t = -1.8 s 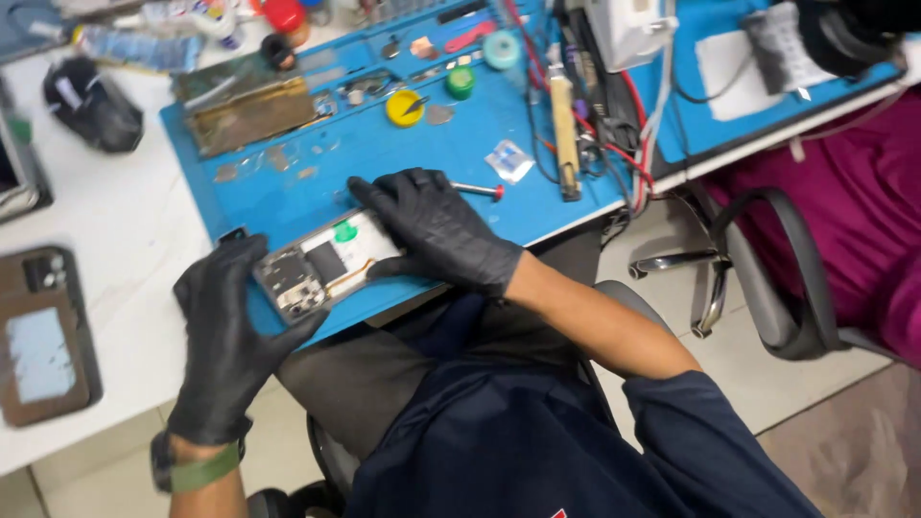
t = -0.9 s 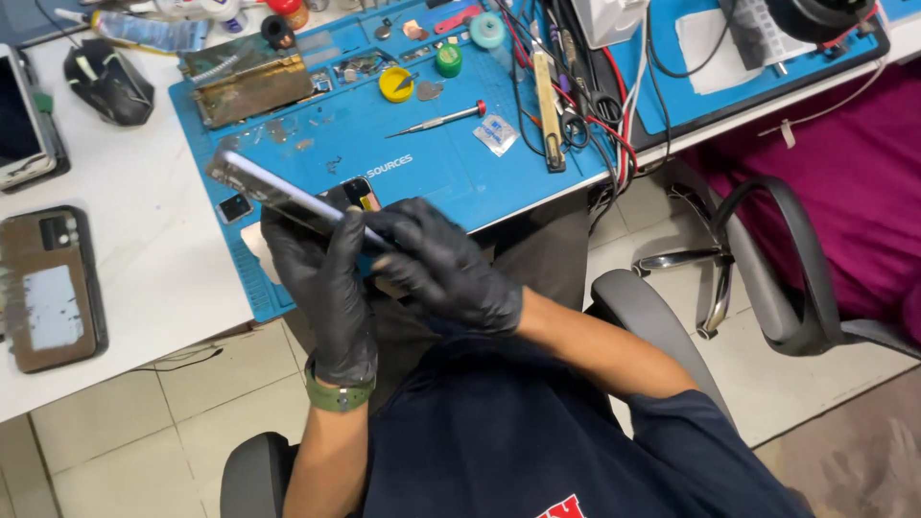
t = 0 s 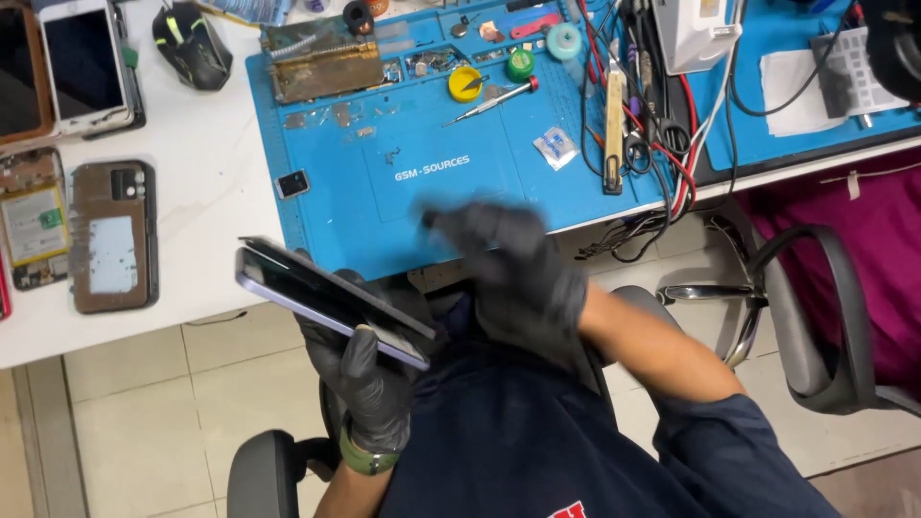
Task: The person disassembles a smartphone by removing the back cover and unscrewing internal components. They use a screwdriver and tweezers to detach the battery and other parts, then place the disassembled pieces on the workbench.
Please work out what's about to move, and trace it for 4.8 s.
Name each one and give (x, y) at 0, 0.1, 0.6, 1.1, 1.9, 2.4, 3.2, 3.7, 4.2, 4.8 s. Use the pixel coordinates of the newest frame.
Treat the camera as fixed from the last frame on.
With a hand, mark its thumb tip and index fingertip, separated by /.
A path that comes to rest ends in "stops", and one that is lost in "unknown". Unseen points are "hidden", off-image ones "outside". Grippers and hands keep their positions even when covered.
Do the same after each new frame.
lavender smartphone without back cover: (334, 302) (341, 301) (351, 274) (373, 275) (377, 279) (383, 271) (349, 300) (394, 281) (377, 274) (374, 270)
precision screwdriver with red cap: (494, 102) (494, 102) (542, 95) (559, 121) stops
metal SIM ejector pin: hidden hidden hidden hidden hidden hidden (493, 114) (448, 276) (433, 271) (432, 258)
left hand: (369, 326)/(299, 262) (372, 320)/(313, 253) (377, 291)/(341, 231) (409, 284)/(356, 234) (413, 286)/(356, 235) (422, 285)/(366, 232) (392, 347)/(382, 236) (422, 303)/(373, 224) (416, 282)/(353, 222) (423, 288)/(354, 218)
right hand: (447, 233)/(441, 231) (493, 128)/(485, 92) (572, 132)/(561, 108) (512, 106)/(482, 70) (504, 83)/(495, 67) (520, 101)/(496, 76) (509, 117)/(500, 101) (460, 266)/(472, 258) (454, 263)/(460, 256) (450, 259)/(451, 244)

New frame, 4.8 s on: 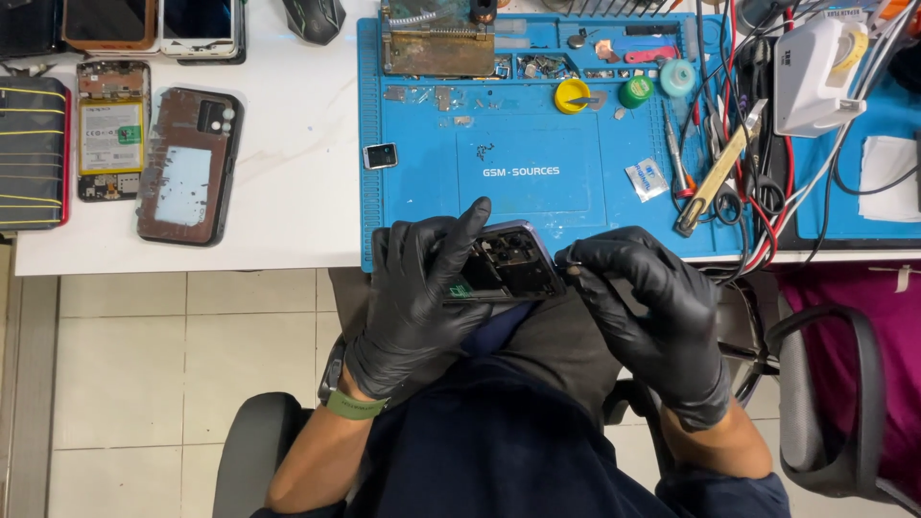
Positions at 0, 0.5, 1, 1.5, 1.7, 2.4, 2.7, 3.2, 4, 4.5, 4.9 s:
lavender smartphone without back cover: (489, 265) (481, 214) (464, 215) (431, 237) (434, 233) (440, 222) (422, 206) (420, 222) (498, 273) (508, 270) (537, 277)
black SIM card tray: hidden hidden hidden hidden hidden (516, 227) (523, 194) (505, 151) (511, 157) stops
metal SIM ejector pin: (564, 268) (586, 220) (601, 186) stops
left hand: (517, 291)/(479, 207) (482, 242)/(480, 155) (462, 244)/(485, 161) (420, 278)/(447, 197) (425, 270)/(451, 186) (432, 260)/(464, 181) (413, 240)/(437, 156) (433, 258)/(406, 162) (492, 315)/(513, 207) (536, 275)/(507, 203) (565, 303)/(549, 208)
right hand: (575, 272)/(582, 257) (604, 168)/(598, 181) (543, 217)/(540, 209) (490, 234)/(502, 244) (501, 231)/(498, 236) (520, 221)/(526, 223) (526, 195)/(538, 194) (534, 165)/(509, 164) (545, 270)/(573, 252) (576, 264)/(565, 245) (598, 277)/(579, 245)

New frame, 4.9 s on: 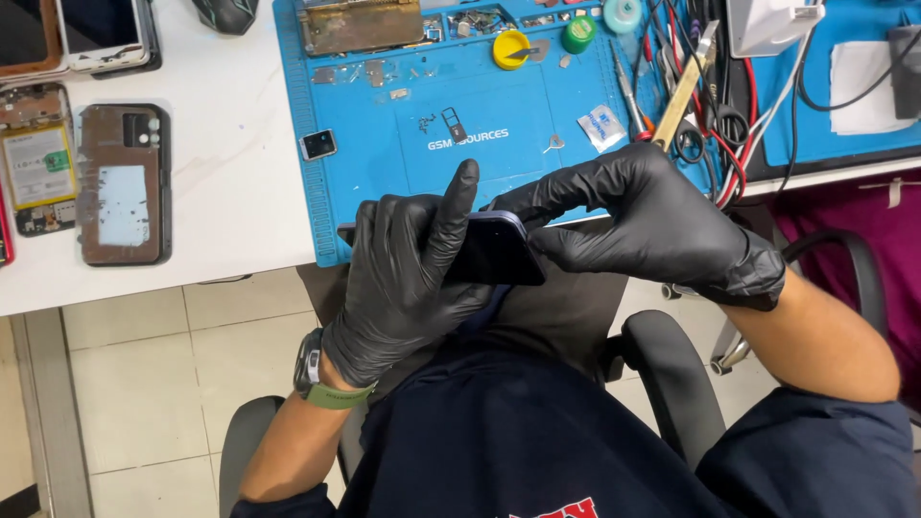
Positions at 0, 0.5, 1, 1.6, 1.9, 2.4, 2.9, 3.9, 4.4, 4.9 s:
lavender smartphone without back cover: (468, 248) (483, 274) (486, 300) (484, 313) (470, 341) (457, 376) (427, 421) (441, 409) (452, 414) (446, 372)
left hand: (503, 270)/(467, 173) (494, 299)/(504, 208) (478, 324)/(522, 237) (477, 337)/(516, 244) (467, 371)/(510, 280) (454, 403)/(495, 305) (431, 460)/(455, 353) (439, 452)/(472, 351) (444, 457)/(484, 348) (462, 409)/(469, 308)
right hand: (529, 239)/(506, 208) (554, 264)/(526, 260) (568, 297)/(539, 288) (557, 311)/(528, 292) (539, 342)/(507, 322) (540, 350)/(498, 346) (475, 404)/(456, 390) (483, 431)/(469, 389) (516, 395)/(489, 386) (504, 347)/(525, 367)

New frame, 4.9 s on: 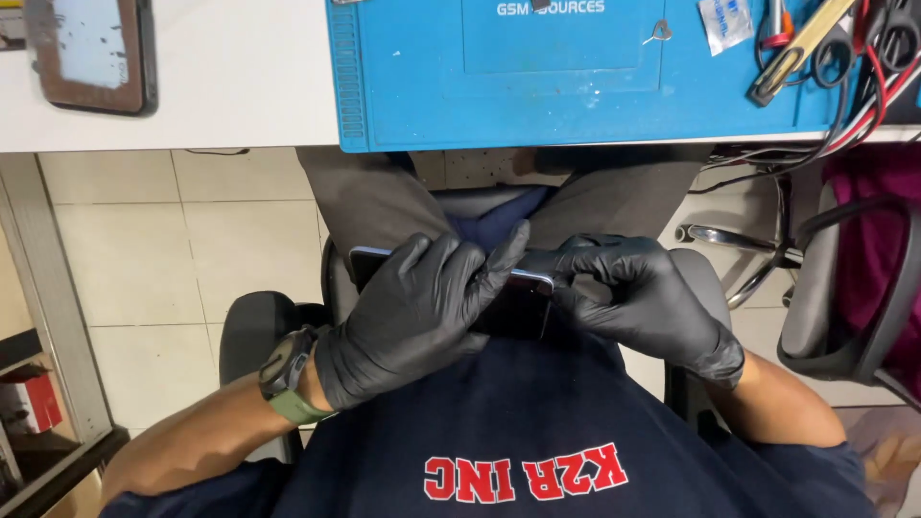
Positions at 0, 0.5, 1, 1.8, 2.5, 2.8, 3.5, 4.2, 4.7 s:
lavender smartphone without back cover: (482, 296) (474, 301) (421, 287) (437, 212) (513, 260) (527, 262) (528, 341) (539, 335) (528, 308)
precision screwdriver with red cap: (774, 17) (774, 17) (774, 17) (774, 17) (774, 17) (774, 17) (774, 17) (774, 17) outside
left hand: (486, 333)/(523, 229) (477, 289)/(557, 280) (521, 341)/(609, 348) (473, 211)/(364, 166) (555, 273)/(464, 195) (566, 281)/(498, 193) (540, 376)/(575, 292) (547, 380)/(607, 250) (536, 357)/(551, 207)
right hand: (557, 280)/(579, 306) (586, 335)/(609, 350) (568, 391)/(551, 352) (504, 302)/(490, 296) (569, 264)/(552, 216) (578, 271)/(559, 222) (565, 364)/(574, 366) (578, 325)/(565, 316) outside

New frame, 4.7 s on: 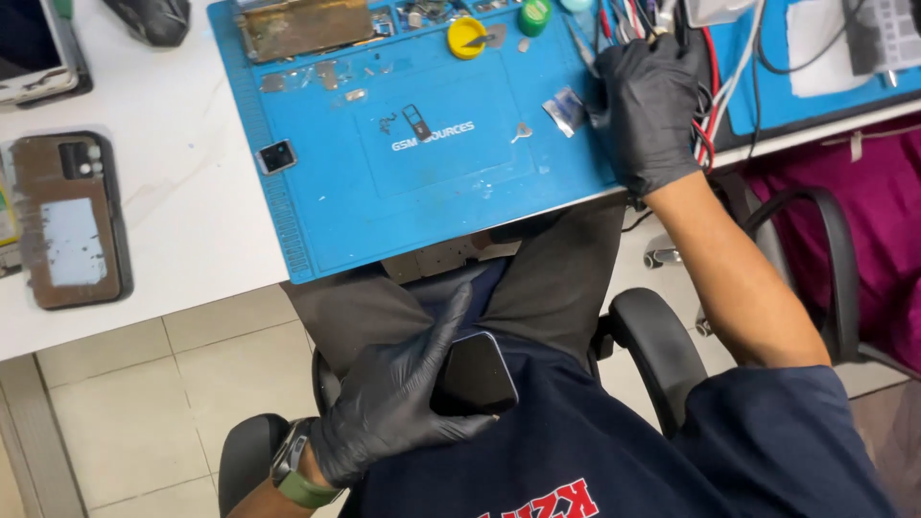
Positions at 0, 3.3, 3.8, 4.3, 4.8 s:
lavender smartphone without back cover: (468, 377) (418, 359) (407, 354) (422, 351) (408, 324)
precision screwdriver with red cap: (584, 52) (608, 77) stops
left hand: (491, 420)/(459, 289) (455, 393)/(381, 283) (450, 388)/(364, 282) (466, 383)/(374, 278) (459, 346)/(354, 258)

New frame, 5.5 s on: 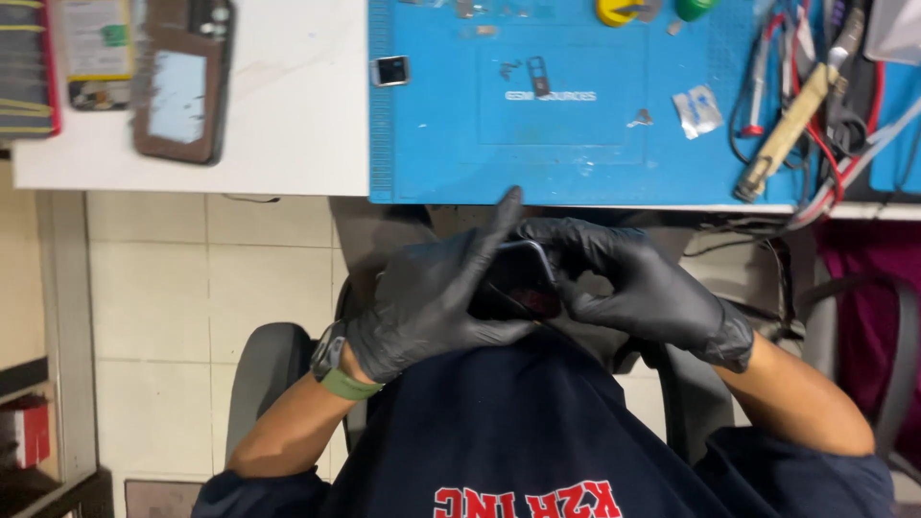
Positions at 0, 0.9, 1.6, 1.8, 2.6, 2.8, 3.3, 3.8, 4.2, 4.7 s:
lavender smartphone without back cover: (507, 282) (501, 302) (516, 309) (528, 316) (551, 349) (535, 316) (456, 107) (510, 73) (522, 83) (498, 92)
left hand: (536, 319)/(513, 200) (525, 343)/(510, 218) (536, 349)/(530, 224) (540, 357)/(544, 230) (545, 381)/(587, 268) (528, 363)/(616, 257) (514, 109)/(394, 46) (554, 133)/(436, 32) (556, 149)/(442, 23) (496, 123)/(427, 38)
right hand: (578, 300)/(531, 225) (564, 324)/(517, 251) (577, 332)/(529, 260) (587, 346)/(532, 264) (575, 327)/(605, 335) (596, 314)/(619, 329) (534, 194)/(530, 182) (522, 209)/(516, 206) (520, 198)/(521, 198) (510, 179)/(509, 120)

